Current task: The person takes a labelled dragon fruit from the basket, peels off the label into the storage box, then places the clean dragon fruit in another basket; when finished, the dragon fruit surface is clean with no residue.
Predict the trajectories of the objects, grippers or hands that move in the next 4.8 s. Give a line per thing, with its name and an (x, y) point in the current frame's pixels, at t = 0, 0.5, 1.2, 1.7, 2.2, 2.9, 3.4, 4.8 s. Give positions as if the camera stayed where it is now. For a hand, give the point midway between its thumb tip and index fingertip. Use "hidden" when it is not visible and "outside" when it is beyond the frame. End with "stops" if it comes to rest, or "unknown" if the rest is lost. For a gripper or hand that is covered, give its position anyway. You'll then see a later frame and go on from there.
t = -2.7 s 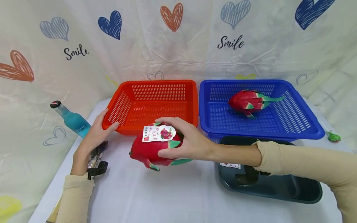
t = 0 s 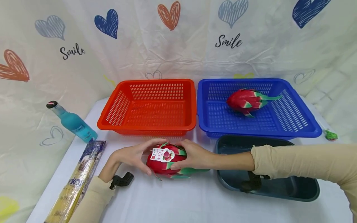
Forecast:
right hand: (176, 157) (178, 157) (177, 157) (169, 157) (166, 157) (165, 158) (163, 158) (166, 152)

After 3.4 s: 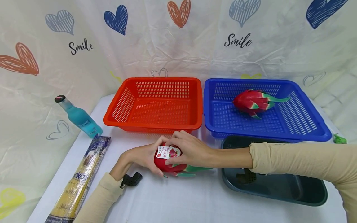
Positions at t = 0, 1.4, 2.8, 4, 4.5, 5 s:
right hand: (169, 156) (171, 150) stops

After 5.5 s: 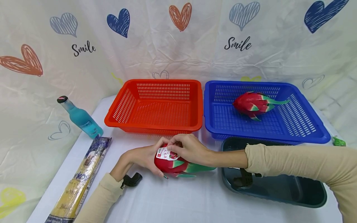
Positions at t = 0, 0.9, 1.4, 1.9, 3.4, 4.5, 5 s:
white fruit label sticker: (168, 154) (168, 153) (168, 153) (173, 149) (224, 143) (254, 160) (257, 164)
right hand: (173, 150) (173, 149) (173, 149) (179, 145) (230, 142) (258, 157) (260, 162)

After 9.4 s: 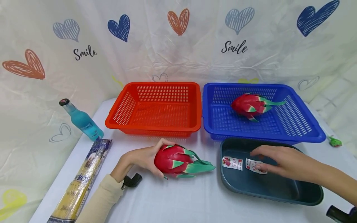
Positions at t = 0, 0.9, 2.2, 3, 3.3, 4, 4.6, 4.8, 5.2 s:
right hand: (260, 163) (269, 145) (304, 117) (310, 120) (308, 122) stops

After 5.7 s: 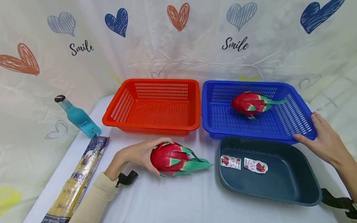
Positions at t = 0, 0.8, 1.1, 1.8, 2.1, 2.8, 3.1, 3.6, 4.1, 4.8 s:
red dragon fruit with green tips: (174, 159) (162, 149) (161, 146) (163, 145) (167, 145) (186, 148) (197, 153) (213, 159) (220, 144) (251, 112)
left hand: (173, 160) (159, 149) (158, 146) (158, 145) (163, 146) (182, 149) (192, 155) (208, 161) (217, 145) (250, 112)

